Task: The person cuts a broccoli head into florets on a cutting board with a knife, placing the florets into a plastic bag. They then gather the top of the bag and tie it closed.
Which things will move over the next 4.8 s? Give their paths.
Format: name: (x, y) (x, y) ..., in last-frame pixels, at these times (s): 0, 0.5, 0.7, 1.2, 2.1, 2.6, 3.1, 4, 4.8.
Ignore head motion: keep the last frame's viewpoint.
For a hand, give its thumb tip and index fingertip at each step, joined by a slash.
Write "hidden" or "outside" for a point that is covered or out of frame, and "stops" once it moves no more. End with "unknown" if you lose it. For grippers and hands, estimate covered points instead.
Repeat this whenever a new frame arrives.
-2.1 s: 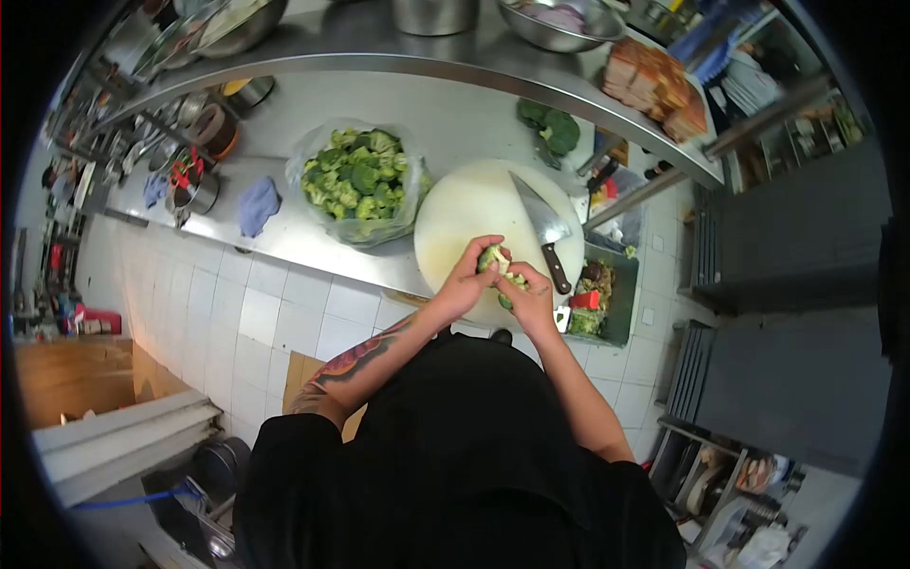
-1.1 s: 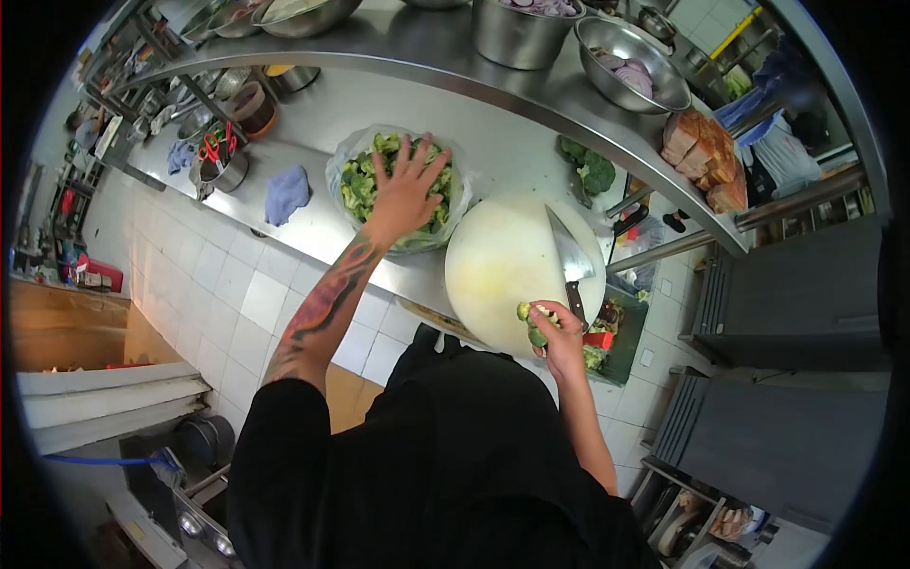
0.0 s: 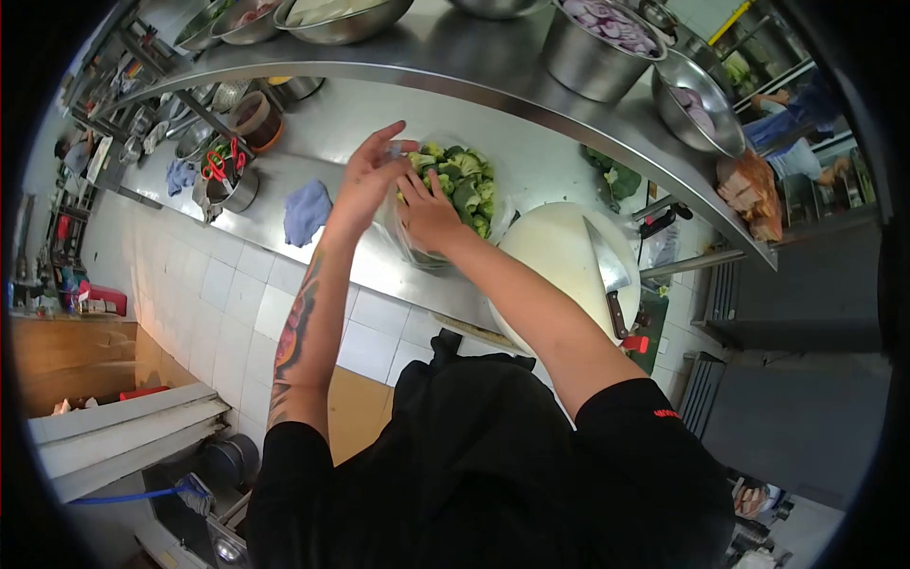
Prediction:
kitchen knife with dark handle: (609, 270) (609, 270) (606, 275) (566, 346) (605, 273) (591, 262) (585, 273) (623, 299) (611, 279)
round broccoli head: (620, 182) (620, 182) (620, 182) (610, 210) (581, 280) (575, 282) (577, 287) (572, 289) (584, 302)
broccoli floret: hidden hidden hidden hidden hidden hidden (550, 278) (438, 174) hidden
left hand: (405, 158)/(406, 120) (474, 185)/(475, 154) (624, 239)/(638, 231) (610, 195)/(610, 187) (572, 290)/(571, 264) (574, 303)/(567, 275) (559, 291)/(552, 251) (444, 186)/(453, 169) (581, 309)/(574, 289)
right hand: (403, 216)/(393, 191) (595, 282)/(601, 264) (602, 322)/(612, 296) (587, 370)/(585, 342) (612, 319)/(619, 302) (601, 311)/(608, 294) (595, 320)/(601, 302) (616, 339)/(618, 325) (608, 329)/(619, 310)

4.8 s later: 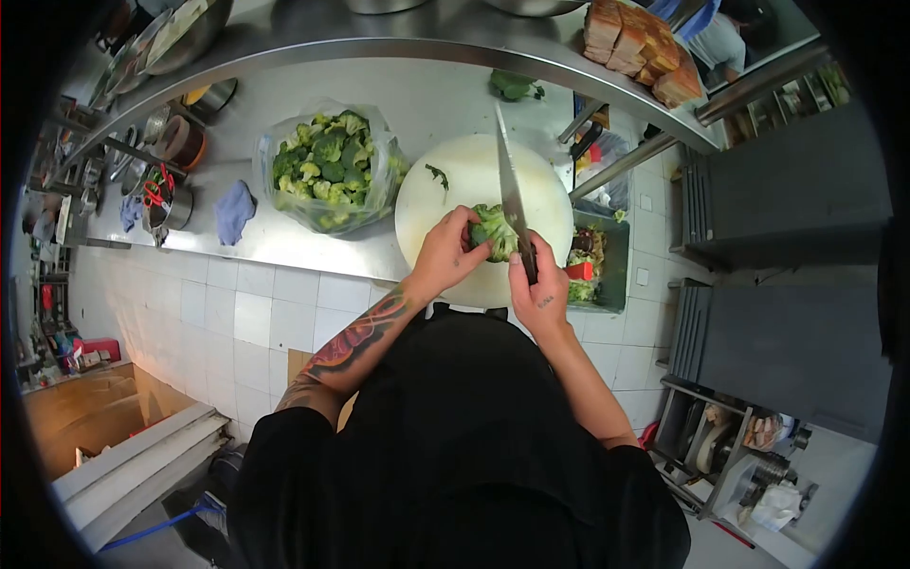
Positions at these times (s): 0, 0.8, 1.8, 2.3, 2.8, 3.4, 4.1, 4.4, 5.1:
kitchen knife with dark handle: (513, 199) (504, 202) (492, 211) (494, 214) (486, 212) (511, 216) (558, 230) (558, 224) (525, 212)
broccoli floret: hidden hidden (457, 231) (449, 238) (447, 234) (356, 197) hidden hidden hidden
left hand: (490, 239)/(476, 220) (447, 226)/(452, 218) (480, 236)/(461, 217) (466, 242)/(451, 221) (467, 240)/(453, 219) (376, 200)/(357, 173) (257, 198)/(245, 188) (285, 205)/(261, 199) (490, 239)/(484, 218)
right hand: (513, 253)/(523, 230) (509, 253)/(519, 231) (504, 263)/(511, 238) (502, 262)/(508, 237) (497, 262)/(503, 237) (515, 264)/(524, 244) (550, 280)/(558, 263) (553, 272)/(557, 259) (525, 262)/(534, 239)

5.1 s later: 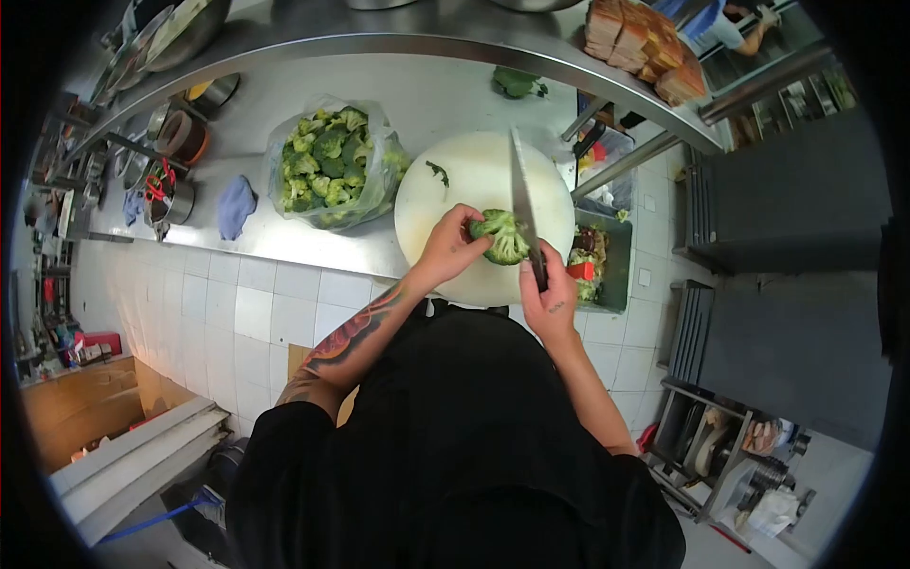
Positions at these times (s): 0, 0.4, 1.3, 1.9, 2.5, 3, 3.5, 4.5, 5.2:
kitchen knife with dark handle: (525, 211) (512, 201) (488, 213) (569, 222) (550, 239) (539, 213) (513, 207) (518, 213) (518, 223)
broccoli floret: hidden hidden (471, 226) (330, 165) hidden hidden hidden hidden hidden
broccoli floret: hidden hidden hidden hidden hidden hidden hidden (480, 239) (334, 157)
left hand: (490, 237)/(484, 216) (494, 239)/(480, 219) (484, 233)/(466, 213) (337, 166)/(340, 140) (489, 230)/(511, 205) (496, 245)/(487, 221) (485, 251)/(475, 228) (491, 244)/(486, 220) (349, 164)/(332, 143)
right hand: (524, 261)/(534, 238) (515, 256)/(527, 232) (503, 259)/(508, 239) (562, 269)/(565, 255) (544, 283)/(551, 270) (531, 263)/(540, 237) (518, 259)/(525, 239) (518, 259)/(525, 244) (525, 268)/(528, 253)

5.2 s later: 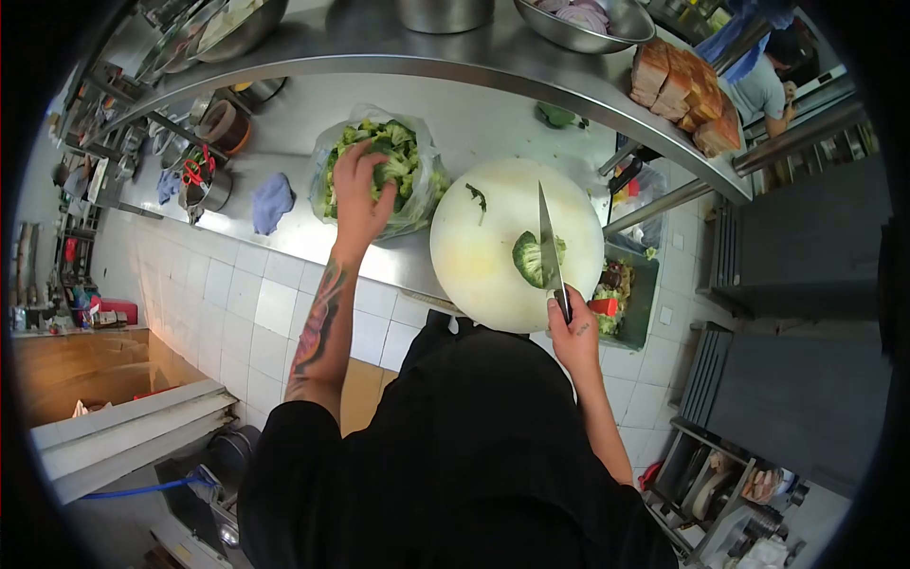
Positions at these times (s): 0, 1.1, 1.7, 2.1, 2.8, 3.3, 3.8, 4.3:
kitchen knife with dark handle: (550, 256) (549, 245) (546, 232) (474, 245) (575, 243) (566, 237) stops
round broccoli head: (536, 259) (534, 250) (512, 248) (430, 243) (496, 250) (534, 269) (507, 250) (497, 228)
handful of broccoli florets: hidden hidden hidden hidden hidden hidden (557, 262) (530, 286)
left hand: (392, 179)/(377, 157) (529, 245)/(520, 225) (501, 241)/(497, 227) (415, 229)/(429, 214) (483, 230)/(509, 231) (543, 235)/(552, 235) (511, 229)/(526, 223) (507, 217)/(501, 197)
right hand: (551, 299)/(556, 285) (559, 288)/(568, 272) (558, 268)/(566, 261) (484, 280)/(485, 258) (575, 296)/(574, 266) (557, 260)/(554, 244) (538, 259)/(545, 243) (519, 279)/(520, 273)

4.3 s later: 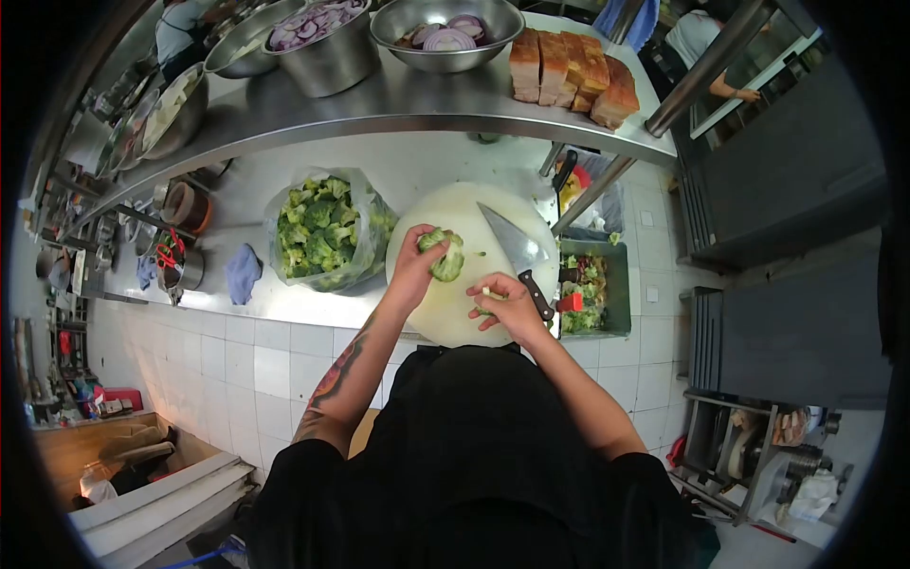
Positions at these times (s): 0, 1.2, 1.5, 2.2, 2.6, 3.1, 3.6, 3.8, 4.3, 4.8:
kitchen knife with dark handle: (518, 256) (518, 256) (518, 256) (518, 256) (518, 256) (518, 256) (518, 256) (518, 256) (518, 250) (472, 325)
round broccoli head: (442, 255) (469, 284) (444, 265) (438, 272) hidden hidden hidden hidden hidden hidden
handful of broccoli florets: (486, 302) (487, 298) (491, 298) (496, 304) (482, 299) (372, 273) hidden hidden hidden hidden
left hand: (449, 242)/(441, 224) (460, 290)/(474, 268) (432, 258)/(443, 235) (444, 287)/(446, 262) (340, 205)/(336, 185) (271, 225)/(250, 198) (257, 217)/(238, 180) (251, 215)/(238, 183) (426, 207)/(439, 191) (487, 140)/(483, 129)
right hand: (474, 298)/(474, 292) (474, 299)/(480, 291) (482, 286)/(481, 282) (485, 303)/(487, 292) (471, 289)/(475, 285) (364, 262)/(362, 255) (300, 186)/(316, 171) (294, 179)/(317, 167) (519, 291)/(522, 271) (498, 356)/(495, 328)

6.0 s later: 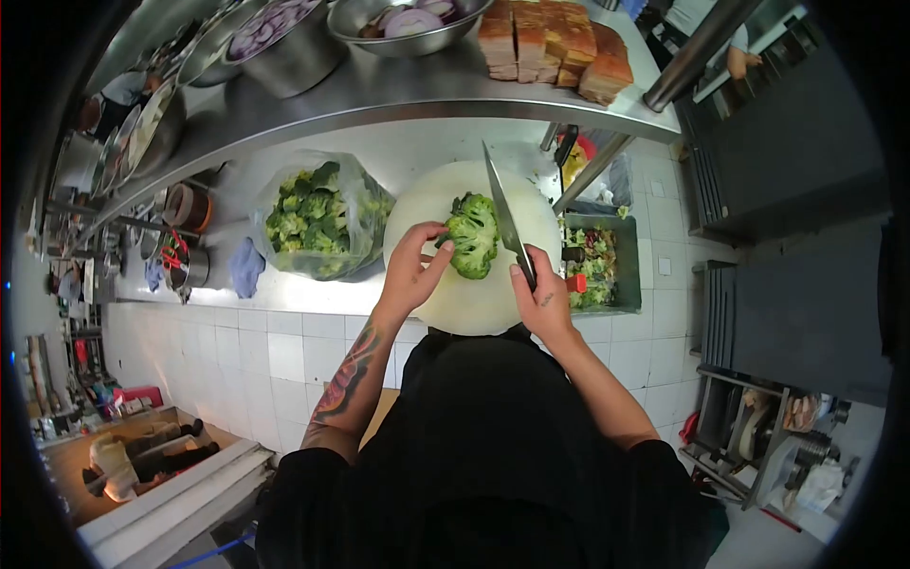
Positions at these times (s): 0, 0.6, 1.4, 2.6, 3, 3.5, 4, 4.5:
kitchen knife with dark handle: (508, 220) (466, 224) (447, 219) (534, 263) (507, 242) (465, 224) (462, 231) (439, 245)
leafy broccoli head: (472, 235) (459, 242) (455, 241) (446, 245) (457, 247) (472, 251) (473, 255) (465, 259)
left hand: (450, 241)/(441, 225) (460, 246)/(445, 235) (428, 234)/(433, 235) (324, 193)/(316, 184) (433, 241)/(427, 216) (465, 262)/(447, 240) (457, 264)/(440, 244) (421, 254)/(428, 241)
right hand: (515, 266)/(523, 247) (478, 265)/(483, 244) (462, 272)/(465, 246) (535, 303)/(541, 285) (515, 286)/(522, 266) (479, 275)/(482, 251) (475, 277)/(479, 255) (466, 296)/(466, 270)

